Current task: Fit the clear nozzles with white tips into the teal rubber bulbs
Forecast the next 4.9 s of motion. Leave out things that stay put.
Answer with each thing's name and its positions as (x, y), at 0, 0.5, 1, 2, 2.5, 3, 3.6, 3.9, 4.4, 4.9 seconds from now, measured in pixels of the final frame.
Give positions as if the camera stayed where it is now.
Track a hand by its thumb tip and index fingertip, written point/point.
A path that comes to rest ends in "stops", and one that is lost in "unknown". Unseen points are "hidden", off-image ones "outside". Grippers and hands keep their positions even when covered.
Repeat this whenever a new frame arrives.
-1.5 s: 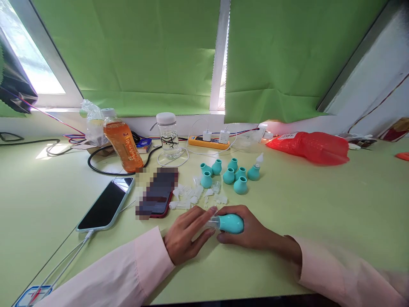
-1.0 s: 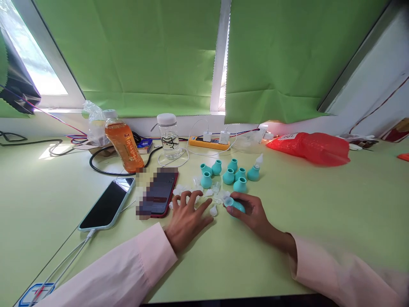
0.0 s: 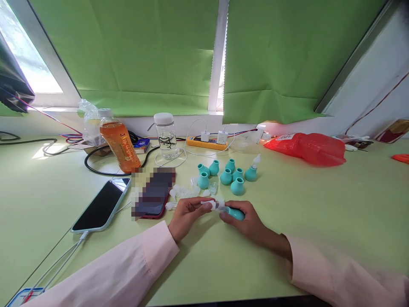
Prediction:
teal rubber bulb: (236, 214) (234, 219) (237, 213) (251, 189) (252, 188) (253, 185) stops
clear plastic nozzle: (221, 207) (219, 214) (224, 210) (259, 184) (259, 180) (257, 176) stops
clear plastic nozzle: hidden hidden hidden hidden hidden hidden (204, 204) (213, 210) (216, 212) (215, 213)
white nozzle tip: (209, 204) (210, 211) (216, 209) (266, 182) (265, 176) (260, 171) stops
left hand: (214, 204)/(216, 200) (217, 215)/(219, 212) (220, 216)/(222, 203) (203, 207)/(204, 202) (203, 204)/(203, 204) (203, 204)/(204, 204) (206, 206)/(210, 206) (213, 211)/(215, 208) (214, 212)/(220, 208) (219, 220)/(222, 207)
right hand: (221, 215)/(221, 211) (220, 221)/(222, 221) (220, 218)/(222, 214) (253, 179)/(253, 174) (252, 175)/(257, 167) (257, 173)/(273, 159) (217, 209)/(212, 202) (216, 210)/(212, 207) (219, 208)/(214, 214) (220, 206)/(218, 218)

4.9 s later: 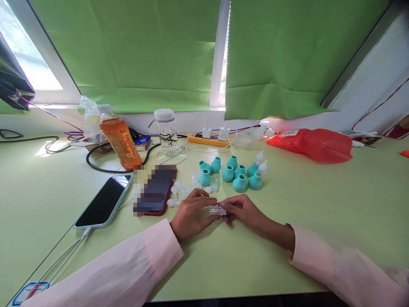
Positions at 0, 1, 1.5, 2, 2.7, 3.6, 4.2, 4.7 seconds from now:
teal rubber bulb: (205, 178) (205, 178) (205, 178) (201, 177) (233, 203) (231, 211) (232, 208) (233, 206)
clear plastic nozzle: (217, 211) (215, 210) (212, 201) (198, 190) (213, 203) (214, 211) (219, 206) (222, 202)
left hand: (220, 217)/(223, 204) (219, 216)/(218, 208) (214, 209)/(208, 202) (201, 195)/(201, 183) (215, 210)/(214, 198) (217, 217)/(220, 208) (198, 191)/(203, 184) (208, 193)/(207, 190)
right hand: (222, 203)/(219, 215) (220, 217)/(218, 209) (223, 201)/(222, 186) (203, 181)/(206, 176) (228, 209)/(228, 197) (221, 219)/(220, 208) unknown

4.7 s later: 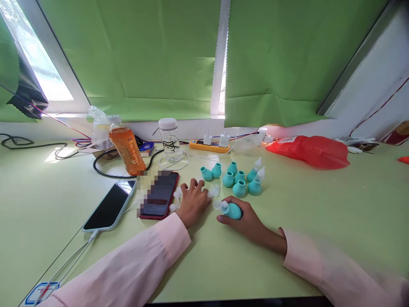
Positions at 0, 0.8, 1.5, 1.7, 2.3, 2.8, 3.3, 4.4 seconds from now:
teal rubber bulb: (233, 211) (237, 215) (237, 220) (237, 219) (212, 182) (188, 173) (188, 172) (230, 210)
clear plastic nozzle: (223, 206) (223, 210) (223, 214) (223, 213) (200, 173) (187, 164) (188, 163) (216, 194)
white nozzle tip: hidden (214, 208) (215, 211) (216, 210) (192, 170) (187, 158) (188, 158) (210, 187)
left hand: (209, 198)/(209, 195) (214, 211)/(214, 204) (216, 214)/(219, 209) (217, 215)/(220, 208) (198, 177)/(197, 172) (188, 163)/(188, 156) (188, 164)/(189, 150) (210, 180)/(210, 181)
right hand: (219, 218)/(222, 208) (227, 217)/(223, 206) (225, 223)/(219, 209) (224, 222)/(219, 209) (226, 223)/(229, 194) (226, 221)/(225, 202) (225, 221)/(224, 202) (230, 228)/(232, 198)

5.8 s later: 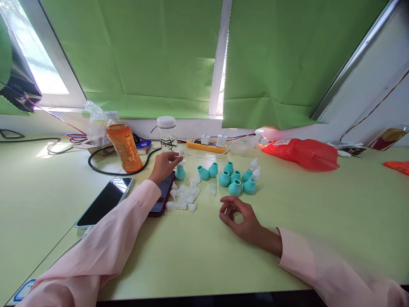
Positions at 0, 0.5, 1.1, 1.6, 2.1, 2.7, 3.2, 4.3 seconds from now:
clear plastic nozzle: hidden hidden (190, 202) (196, 196) (212, 220) stops
left hand: (183, 158)/(182, 155) (198, 202)/(197, 193) (196, 206)/(200, 199) (201, 196)/(196, 194) (217, 229)/(216, 220) stops
right hand: (222, 216)/(221, 204) (222, 223)/(215, 215) (204, 202)/(204, 200) (213, 208)/(211, 209) (217, 219)/(214, 218) (216, 224)/(211, 222) (218, 223)/(213, 222) (221, 223)/(211, 220)

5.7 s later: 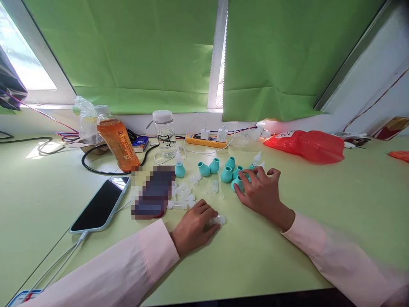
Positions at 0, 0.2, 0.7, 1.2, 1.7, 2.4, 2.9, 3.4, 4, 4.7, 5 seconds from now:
teal rubber bulb: (237, 184) (235, 184) (234, 207) (235, 213) (234, 215) (234, 219) (234, 222) (244, 195) (240, 203) (238, 211) (238, 215)
clear plastic nozzle: (218, 220) (218, 219) (215, 208) (218, 211) (218, 209) (220, 219) (219, 223) (235, 188) (230, 199) (220, 206) (218, 211)
white nozzle tip: hidden hidden hidden hidden hidden hidden hidden hidden (192, 203) (206, 203) (207, 207)
left hand: (218, 225)/(219, 220) (218, 222)/(218, 218) (214, 213)/(214, 204) (220, 216)/(216, 207) (219, 216)/(216, 208) (221, 223)/(221, 217) (224, 228)/(225, 225) (206, 197)/(211, 188) (194, 206)/(196, 203) (215, 212)/(212, 201) (217, 219)/(211, 207)
right hand: (237, 183)/(238, 174) (234, 187)/(233, 180) (230, 211)/(227, 204) (230, 212)/(226, 212) (231, 211)/(227, 213) (225, 229)/(225, 227) (230, 238)/(224, 217) (229, 198)/(234, 200) (225, 208)/(229, 208) (226, 216)/(225, 205) (225, 219)/(222, 207)

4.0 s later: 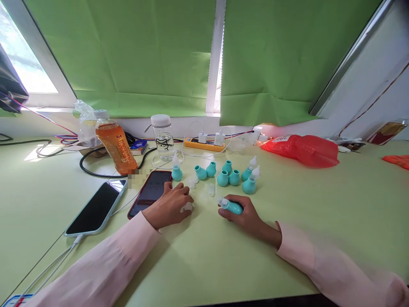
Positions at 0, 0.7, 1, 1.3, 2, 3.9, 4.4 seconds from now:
teal rubber bulb: (234, 207) (232, 214) (232, 219) (233, 220) (230, 222) (234, 191) (236, 190)
clear plastic nozzle: (224, 203) (214, 210) (213, 214) (214, 216) (213, 219) (237, 181) (240, 180)
white nozzle tip: (188, 206) (201, 207) (202, 211) (202, 214) (203, 218) (238, 175) (243, 175)
left hand: (190, 210)/(192, 206) (209, 215)/(207, 205) (211, 223)/(206, 211) (207, 224)/(207, 214) (207, 224)/(211, 219) unknown
right hand: (219, 211)/(223, 212) (220, 220)/(220, 209) (219, 223)/(217, 210) (219, 224)/(216, 212) (217, 228)/(213, 217) (233, 187)/(240, 175) (237, 186)/(244, 167)

